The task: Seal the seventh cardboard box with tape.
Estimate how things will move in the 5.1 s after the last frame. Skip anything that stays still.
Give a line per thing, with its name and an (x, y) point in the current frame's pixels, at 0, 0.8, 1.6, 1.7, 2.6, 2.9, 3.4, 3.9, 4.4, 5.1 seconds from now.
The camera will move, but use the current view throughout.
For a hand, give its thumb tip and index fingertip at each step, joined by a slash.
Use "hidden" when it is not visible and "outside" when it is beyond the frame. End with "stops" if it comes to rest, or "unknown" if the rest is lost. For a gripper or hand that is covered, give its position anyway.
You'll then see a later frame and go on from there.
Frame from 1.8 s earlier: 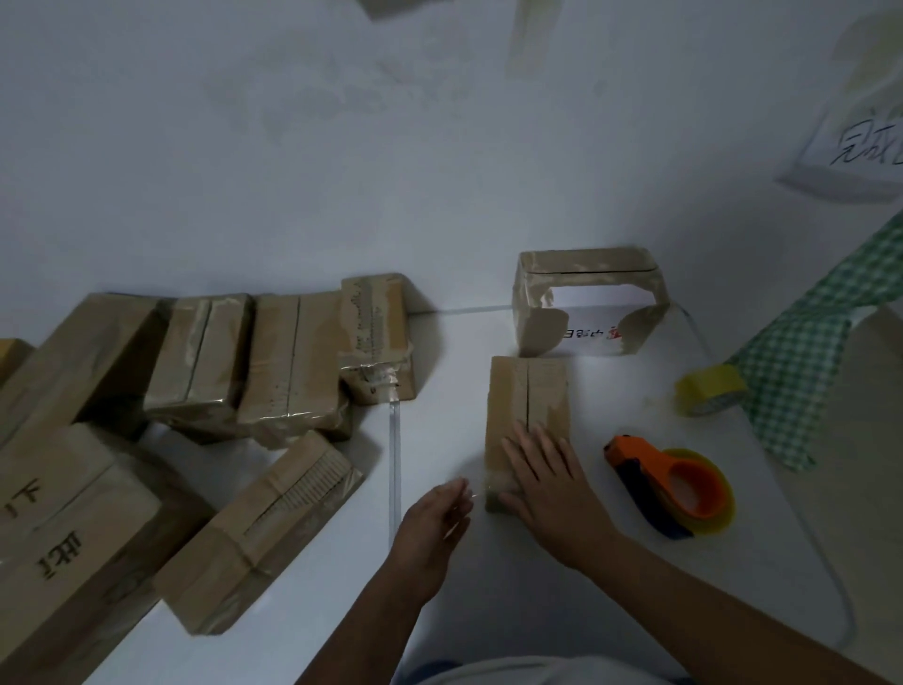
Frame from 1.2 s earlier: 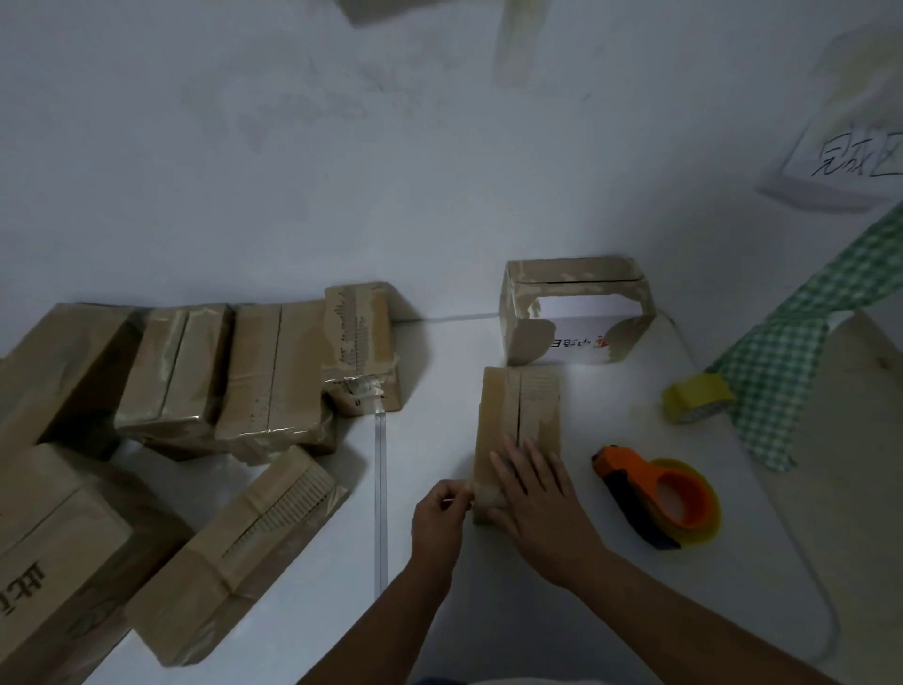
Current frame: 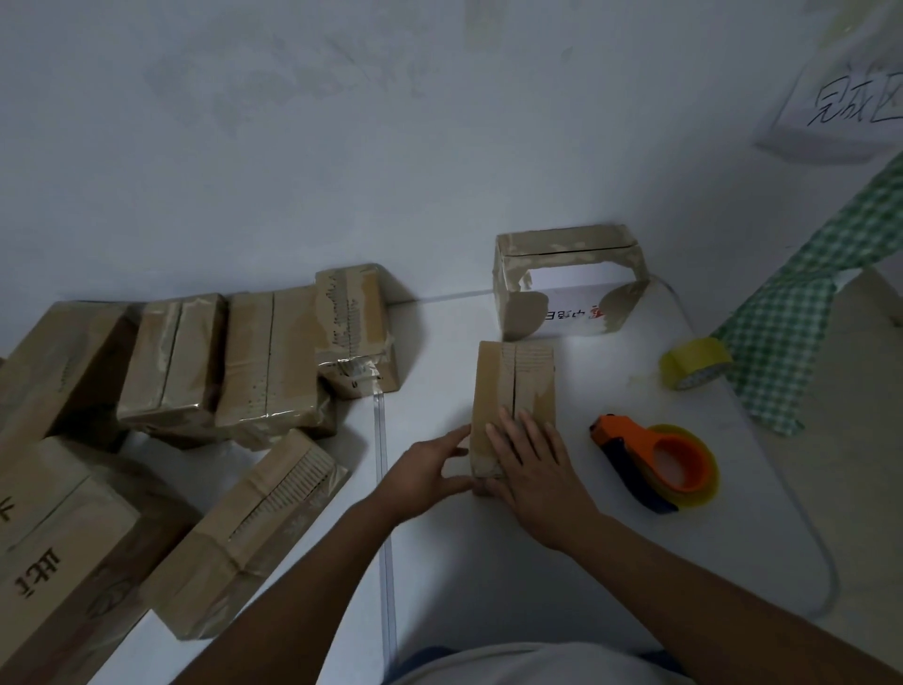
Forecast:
small brown cardboard box: (515, 412) (502, 423) (494, 433) (490, 433) (510, 417) (513, 408) (510, 401) stops
orange and blue tape dispenser: (655, 462) (655, 462) (655, 462) (655, 462) (657, 456) (656, 452) (639, 442) (634, 454) (640, 457) (647, 452)
left hand: (479, 483)/(478, 422) (535, 464)/(497, 392) (459, 436)/(405, 411) (465, 415)/(418, 394) (504, 484)/(513, 416) (506, 468)/(516, 412) (499, 463)/(518, 404) (554, 401)/(570, 423) (569, 425)/(583, 434) (442, 446)/(446, 450)
right hand: (493, 477)/(503, 441) (540, 457)/(536, 443) (541, 422)/(553, 395) (540, 435)/(555, 409) (635, 467)/(657, 457) (631, 470)/(647, 464) (670, 435)/(671, 460) (644, 414)/(657, 449) (644, 411)/(660, 450) (625, 420)/(666, 438)

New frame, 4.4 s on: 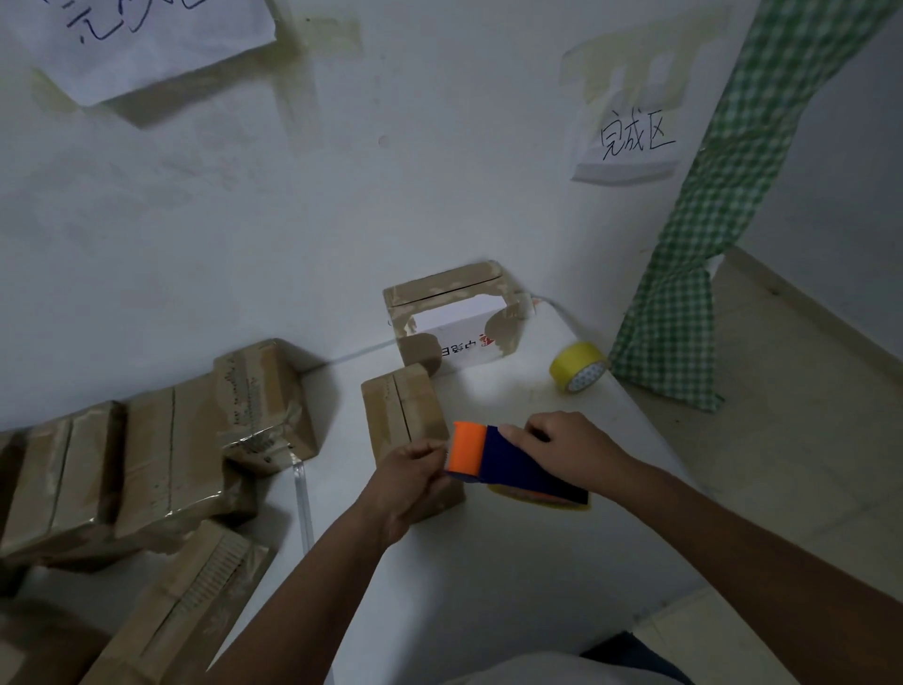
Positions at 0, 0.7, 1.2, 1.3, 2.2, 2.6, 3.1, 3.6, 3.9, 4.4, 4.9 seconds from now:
small brown cardboard box: (411, 438) (411, 438) (411, 438) (411, 438) (411, 438) (411, 438) (399, 437) (400, 435) (400, 435) (385, 443) (381, 443)
orange and blue tape dispenser: (516, 465) (528, 458) (525, 447) (523, 446) (491, 489) (492, 489) (503, 485) (541, 487) (542, 489) (508, 477) (526, 434)
left hand: (450, 451)/(463, 456) (345, 499)/(352, 502) (357, 510)/(363, 514) (357, 511)/(363, 515) (337, 480)/(343, 498) (314, 484)/(310, 505) (427, 463)/(428, 423) (426, 460)/(428, 423) (446, 465)/(451, 467) (434, 470)/(438, 469) (429, 469)/(435, 469)
right hand: (502, 422)/(528, 453) (494, 434)/(543, 441) (487, 430)/(540, 429) (485, 431)/(539, 428) (464, 465)/(514, 479) (466, 465)/(514, 481) (477, 461)/(525, 474) (513, 462)/(563, 475) (520, 474)/(553, 471) (486, 455)/(524, 461) (493, 446)/(497, 429)

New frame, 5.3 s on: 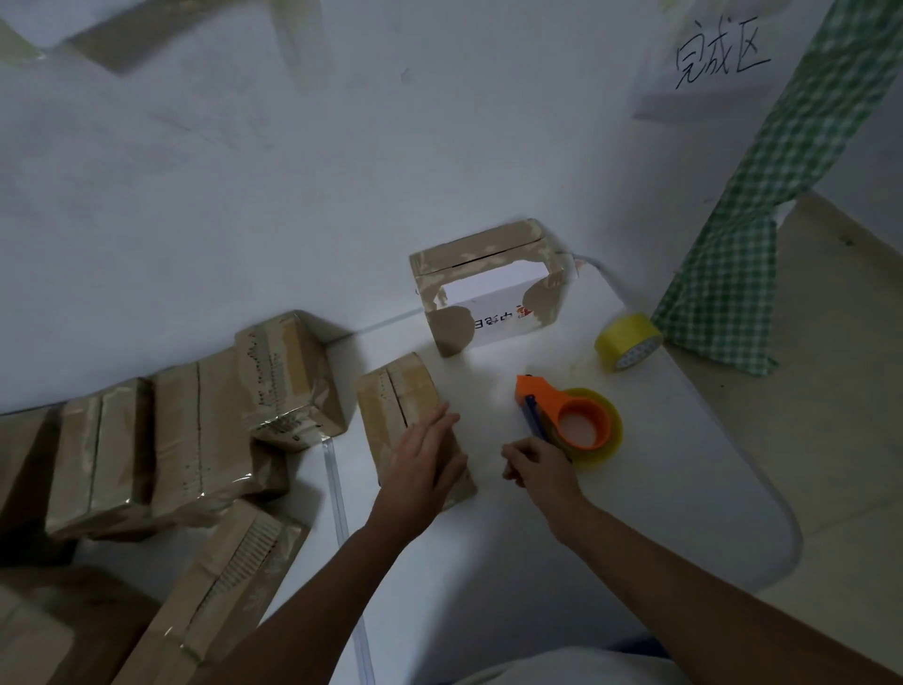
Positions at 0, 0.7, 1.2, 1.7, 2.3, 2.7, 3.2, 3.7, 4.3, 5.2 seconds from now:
small brown cardboard box: (412, 431) (411, 427) (412, 429) (412, 428) (410, 432) (431, 438) (424, 447) (429, 443) stops
left hand: (461, 455)/(459, 421) (467, 499)/(453, 435) (456, 502)/(432, 430) (454, 502)/(437, 430) (456, 503)/(435, 431) (455, 520)/(458, 445) (346, 445)/(351, 433) (364, 507)/(379, 506) (390, 495)/(397, 498) (392, 495)/(396, 469)
right hand: (506, 447)/(505, 461) (507, 448)/(505, 459) (492, 443)/(488, 452) (455, 442)/(455, 438) (466, 485)/(452, 439) (469, 483)/(472, 465) (456, 469)/(454, 438) (404, 513)/(412, 458) (407, 510)/(406, 451) (413, 510)/(414, 459)

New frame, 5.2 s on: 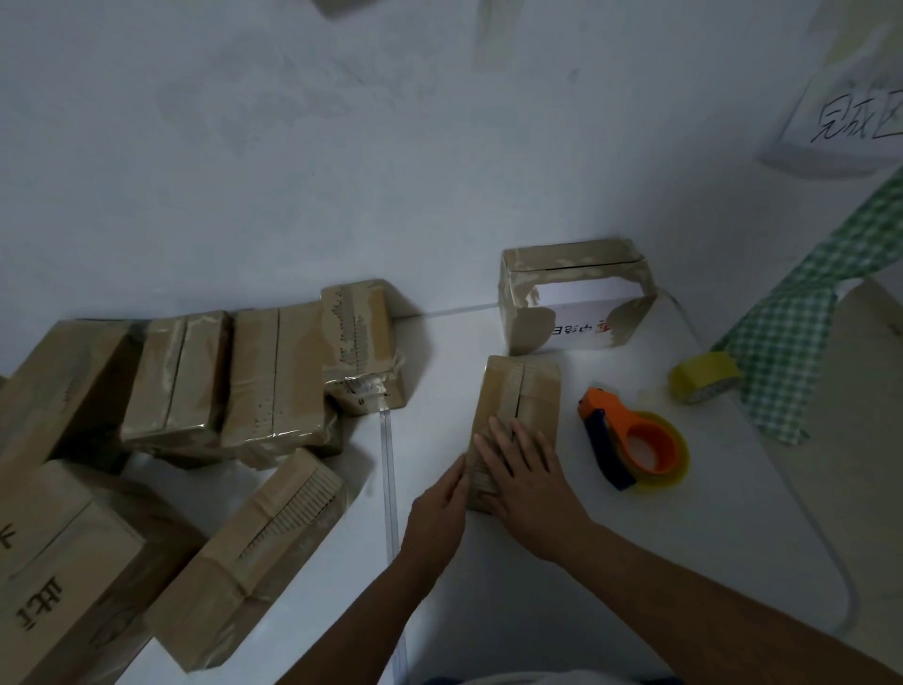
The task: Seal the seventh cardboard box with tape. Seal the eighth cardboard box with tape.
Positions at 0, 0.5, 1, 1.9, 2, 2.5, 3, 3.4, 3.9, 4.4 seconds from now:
small brown cardboard box: (515, 429) (512, 429) (546, 438) (484, 431) (477, 420) (461, 384) (421, 332) stops
cardboard box with white label: (576, 297) (576, 297) (576, 297) (576, 297) (576, 297) (576, 297) (576, 297) (574, 287) (570, 302) (589, 415)
orange and blue tape dispenser: (634, 439) (634, 439) (634, 439) (634, 439) (634, 439) (634, 439) (635, 437) (640, 410) (700, 357) (668, 384)
left hand: (465, 473)/(469, 450) (472, 495)/(475, 431) (498, 475)/(480, 417) (470, 454)/(456, 428) (464, 443)/(448, 420) (484, 436)/(499, 391) (444, 375)/(450, 332) (566, 323)/(560, 270) (567, 321)/(563, 277) (566, 443)/(577, 385)
right hand: (484, 493)/(489, 444) (481, 498)/(488, 445) (558, 466)/(562, 424) (532, 492)/(515, 459) (519, 483)/(520, 438) (558, 439)/(551, 418) (601, 454)/(631, 447) (652, 411)/(666, 421) (754, 345)/(761, 367) (689, 330)/(718, 381)

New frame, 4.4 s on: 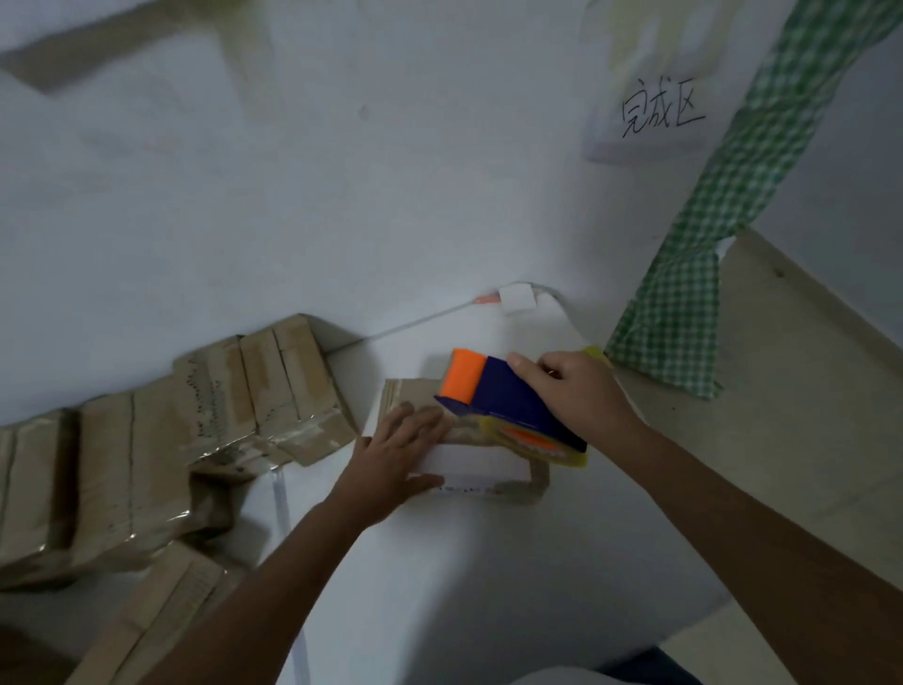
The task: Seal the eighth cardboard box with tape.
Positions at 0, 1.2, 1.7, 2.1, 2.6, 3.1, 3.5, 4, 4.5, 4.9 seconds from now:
cardboard box with white label: (466, 441) (466, 532) stops
orange and blue tape dispenser: (514, 405) (494, 504) (495, 500) (489, 505) (489, 511) (486, 515) (493, 513) (483, 512) (477, 500) (481, 493)
left hand: (441, 478)/(445, 415) (417, 455)/(427, 465) (435, 468)/(450, 465) (434, 493)/(447, 475) (434, 499)/(452, 490) (432, 505)/(444, 487) (429, 500)/(444, 493) (416, 475)/(429, 475) (404, 452)/(421, 453) (400, 453)/(423, 454)
right hand: (512, 354)/(553, 395) (489, 441)/(528, 484) (491, 438)/(531, 481) (483, 444)/(520, 483) (483, 453)/(519, 491) (486, 468)/(510, 494) (499, 461)/(520, 499) (486, 474)/(500, 486) (480, 489)/(487, 460) (485, 474)/(495, 451)

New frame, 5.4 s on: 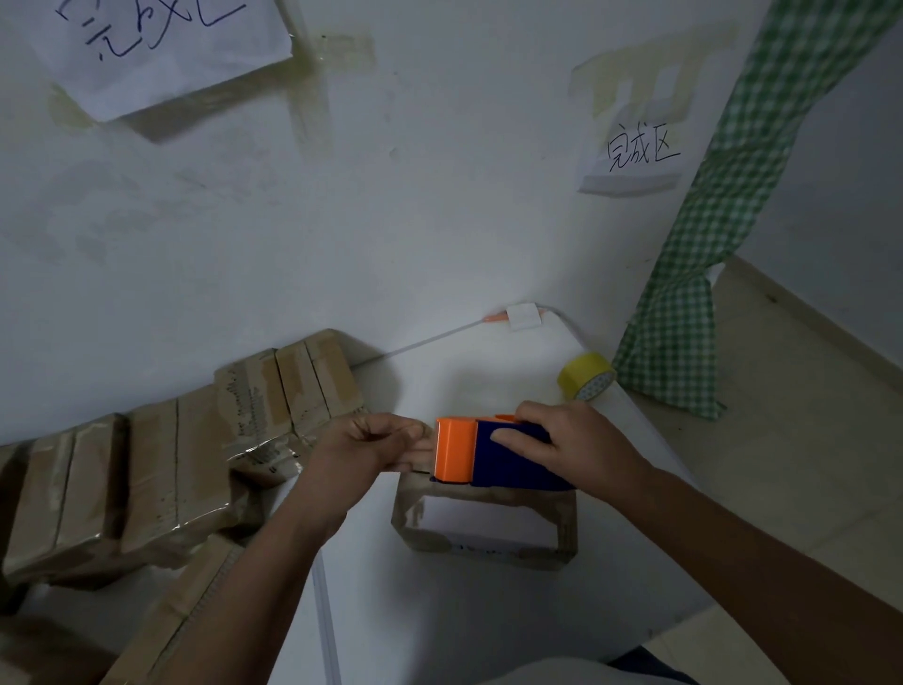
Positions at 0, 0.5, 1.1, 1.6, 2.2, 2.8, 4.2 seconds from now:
cardboard box with white label: (485, 507) (485, 507) (485, 507) (485, 507) (491, 499) (494, 490) (456, 461)
orange and blue tape dispenser: (505, 453) (537, 466) (516, 465) (511, 464) (518, 471) (633, 495) (624, 523)
left hand: (409, 429)/(426, 429) (357, 436)/(369, 440) (396, 474)/(400, 481) (399, 485)/(390, 475) (429, 442)/(414, 418) (431, 441)/(413, 419) (540, 476)/(500, 437)
right hand: (503, 432)/(516, 432) (501, 436)/(557, 452) (483, 434)/(536, 448) (478, 430)/(532, 444) (474, 458)/(533, 450) (602, 475)/(633, 489) (596, 495)/(644, 517)

